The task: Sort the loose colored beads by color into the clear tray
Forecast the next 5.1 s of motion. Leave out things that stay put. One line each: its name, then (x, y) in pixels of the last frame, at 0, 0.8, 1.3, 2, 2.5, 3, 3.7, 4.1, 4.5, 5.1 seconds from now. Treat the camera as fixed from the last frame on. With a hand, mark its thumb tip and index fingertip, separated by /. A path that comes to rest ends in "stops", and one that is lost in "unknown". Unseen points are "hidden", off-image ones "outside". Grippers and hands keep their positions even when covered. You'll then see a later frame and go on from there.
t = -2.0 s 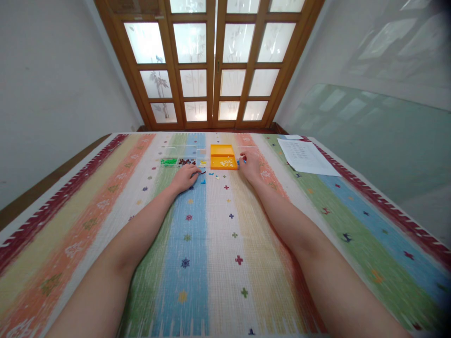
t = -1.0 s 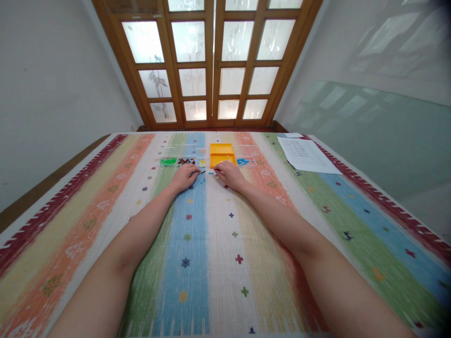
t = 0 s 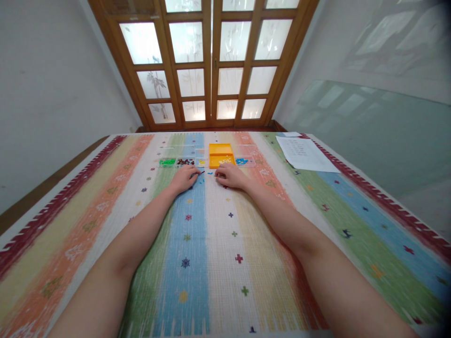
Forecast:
left hand: (197, 175)/(202, 175) (197, 174)/(201, 173) (197, 174)/(201, 173) (200, 176)/(205, 175) (200, 177)/(205, 177) (197, 176)/(205, 176) (199, 177)/(209, 177) (193, 172)/(204, 168) (183, 167)/(191, 160) (187, 168)/(193, 162)
right hand: (218, 178)/(216, 177) (231, 161)/(229, 163) (233, 177)/(231, 177) (233, 177)/(231, 178) (233, 161)/(229, 159) (230, 163)/(226, 163) (228, 166)/(223, 166) (227, 166)/(223, 166) (226, 167)/(221, 166) (208, 186)/(201, 182)

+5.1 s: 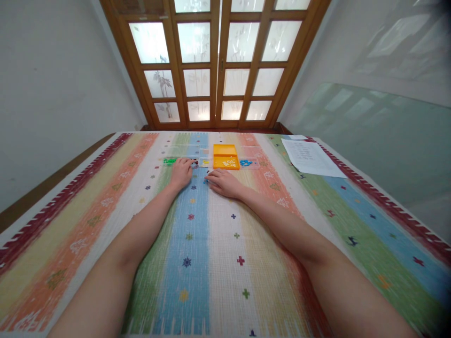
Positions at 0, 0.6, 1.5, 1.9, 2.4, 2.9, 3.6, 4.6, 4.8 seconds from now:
left hand: (191, 167)/(196, 162) (198, 171)/(203, 168) (206, 177)/(211, 175) (198, 174)/(200, 173) stops
right hand: (211, 186)/(204, 182) (213, 182)/(213, 183) (252, 157)/(250, 157) (218, 175)/(214, 174) (210, 185)/(208, 186) (213, 181)/(212, 183) (241, 160)/(238, 159) (245, 159)/(241, 156) (245, 160)/(241, 157)

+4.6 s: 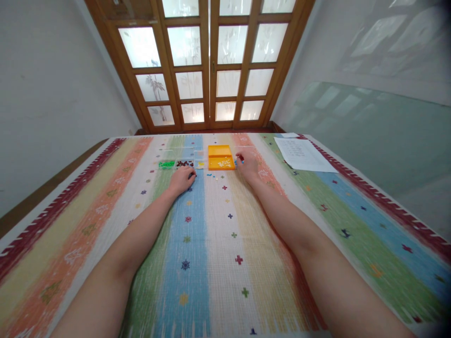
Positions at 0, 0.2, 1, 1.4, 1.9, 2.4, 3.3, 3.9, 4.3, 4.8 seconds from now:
left hand: (194, 176)/(195, 177) (193, 176)/(194, 177) (194, 176)/(195, 177) (194, 176)/(195, 177) (195, 175)/(196, 176) (194, 175)/(196, 176) (194, 175)/(196, 176) (189, 172)/(194, 172) (186, 170)/(191, 162) (189, 171)/(191, 162)
right hand: (239, 159)/(235, 157) (239, 160)/(236, 158) (243, 159)/(241, 155) (225, 172)/(222, 173) (218, 180)/(217, 180) (221, 175)/(220, 176) (221, 171)/(216, 164) (221, 171)/(217, 165) (217, 173)/(214, 174) (215, 178)/(213, 179)

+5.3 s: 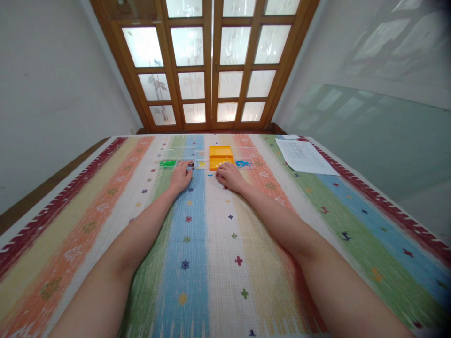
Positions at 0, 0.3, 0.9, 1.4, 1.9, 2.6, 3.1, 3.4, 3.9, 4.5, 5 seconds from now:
left hand: (191, 171)/(194, 163) (191, 171)/(195, 163) (191, 171)/(195, 163) (192, 171)/(196, 163) (192, 172)/(196, 164) (195, 174)/(199, 172) (197, 175)/(201, 176) stops
right hand: (217, 177)/(217, 177) (219, 173)/(218, 174) (241, 159)/(240, 160) (249, 158)/(248, 159) (255, 156)/(252, 156) (214, 178)/(211, 175) (217, 176)/(216, 177) (231, 162)/(229, 164) (231, 165)/(227, 165) (212, 180)/(210, 178) (210, 181)/(210, 180)

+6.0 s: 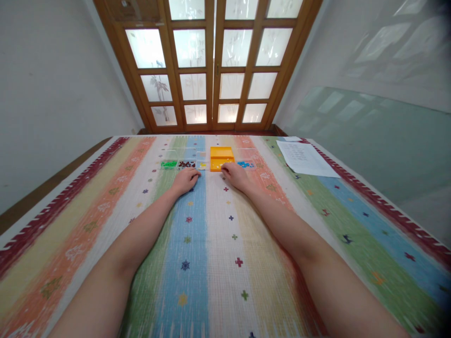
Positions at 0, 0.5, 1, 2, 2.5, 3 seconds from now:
blue bead: (222, 170) (240, 159) hidden hidden hidden hidden
right hand: (224, 171)/(222, 172) (242, 160)/(239, 160) (244, 158)/(242, 152) (253, 158)/(256, 151) (246, 157)/(247, 149) (246, 158)/(244, 159)

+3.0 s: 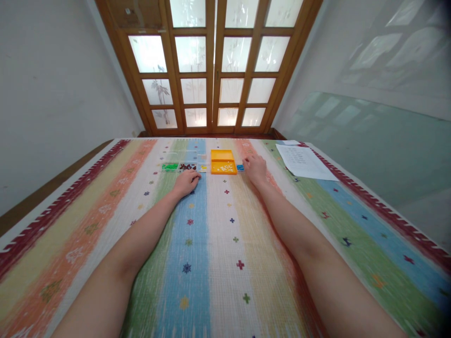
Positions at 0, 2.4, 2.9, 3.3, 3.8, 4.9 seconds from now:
left hand: (198, 178)/(202, 179) (210, 185)/(215, 181) (201, 178)/(205, 175) (195, 177)/(198, 174) (187, 165)/(190, 161) (184, 178)/(189, 169)

